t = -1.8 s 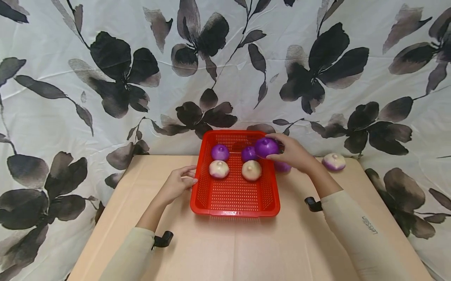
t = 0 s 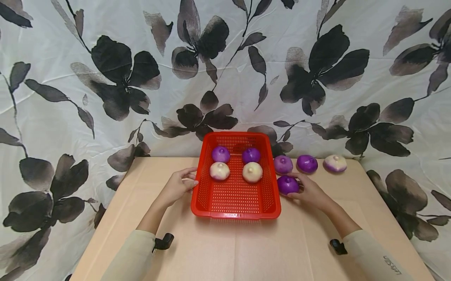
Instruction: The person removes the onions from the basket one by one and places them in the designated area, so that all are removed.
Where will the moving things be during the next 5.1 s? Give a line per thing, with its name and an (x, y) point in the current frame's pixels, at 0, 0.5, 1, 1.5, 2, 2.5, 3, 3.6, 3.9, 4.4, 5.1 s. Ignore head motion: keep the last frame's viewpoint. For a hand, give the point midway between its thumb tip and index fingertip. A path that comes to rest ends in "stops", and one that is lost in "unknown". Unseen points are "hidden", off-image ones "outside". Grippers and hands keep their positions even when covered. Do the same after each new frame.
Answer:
cream white onion: (252, 173) (252, 173) (252, 173) (252, 173) (252, 173) (252, 173) (252, 173) (251, 172) (251, 174) (248, 181) (245, 182)
right hand: (288, 185) (287, 185) (287, 186) (288, 186) (292, 178) (281, 161) (252, 160) (241, 168) (243, 171) (245, 180) (240, 183)

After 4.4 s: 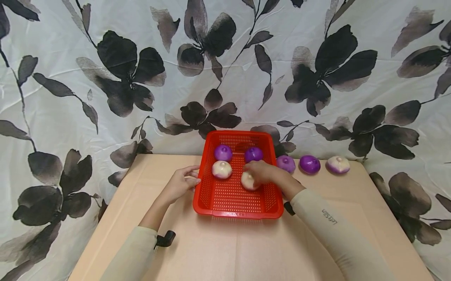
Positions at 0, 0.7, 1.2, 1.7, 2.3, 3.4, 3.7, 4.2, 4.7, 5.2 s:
cream white onion: (250, 180) (248, 181) (249, 175) (268, 165) (301, 166) (319, 183) (318, 185) stops
right hand: (247, 179) (242, 182) (241, 177) (260, 165) (295, 164) (320, 180) stops

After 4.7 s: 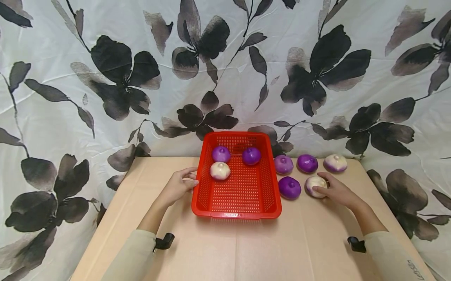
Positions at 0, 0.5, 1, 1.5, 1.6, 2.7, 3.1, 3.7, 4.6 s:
right hand: (316, 181) (315, 182) (318, 175) (301, 150) (296, 148) (246, 136) (248, 146) (244, 155) (243, 147)

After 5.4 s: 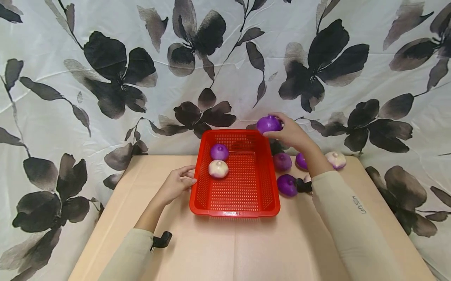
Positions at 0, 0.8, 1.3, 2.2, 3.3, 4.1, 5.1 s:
bright purple onion: (269, 126) (321, 153) (347, 167) (347, 181) stops
right hand: (265, 123) (321, 151) (347, 166) (350, 179) (350, 179) (352, 168) (281, 137)

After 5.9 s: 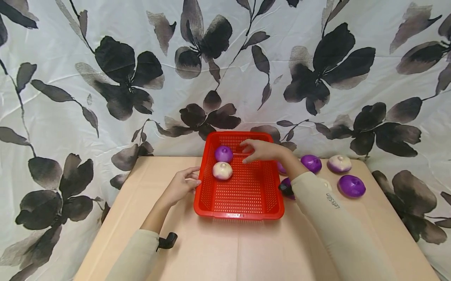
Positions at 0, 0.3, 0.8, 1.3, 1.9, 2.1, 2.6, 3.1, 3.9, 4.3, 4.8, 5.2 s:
white onion with purple tinge: (223, 171) (223, 171) (223, 171) (222, 172) (221, 174) (222, 174) (226, 170) (235, 159) (272, 163) (292, 181) (298, 203) (297, 214)
right hand: (240, 154) (231, 160) (225, 165) (222, 170) (219, 174) (219, 175) (223, 170) (232, 162) (271, 164) (291, 182) (297, 205) (296, 215)

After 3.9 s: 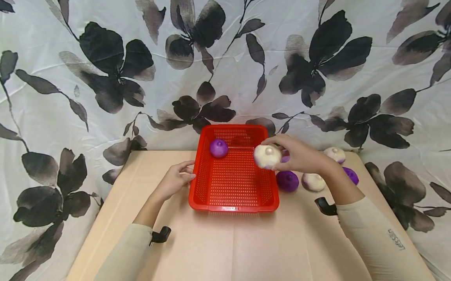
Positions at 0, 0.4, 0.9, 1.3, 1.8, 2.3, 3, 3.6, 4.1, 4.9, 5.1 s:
white onion with purple tinge: (267, 156) (287, 174) (293, 197) (291, 207) (292, 206) (293, 206) (293, 205) (293, 205) (293, 205) hidden hidden
right hand: (266, 157) (286, 175) (292, 198) (290, 208) (293, 207) (294, 206) (298, 204) (296, 177) (263, 148) (223, 140) (221, 142)

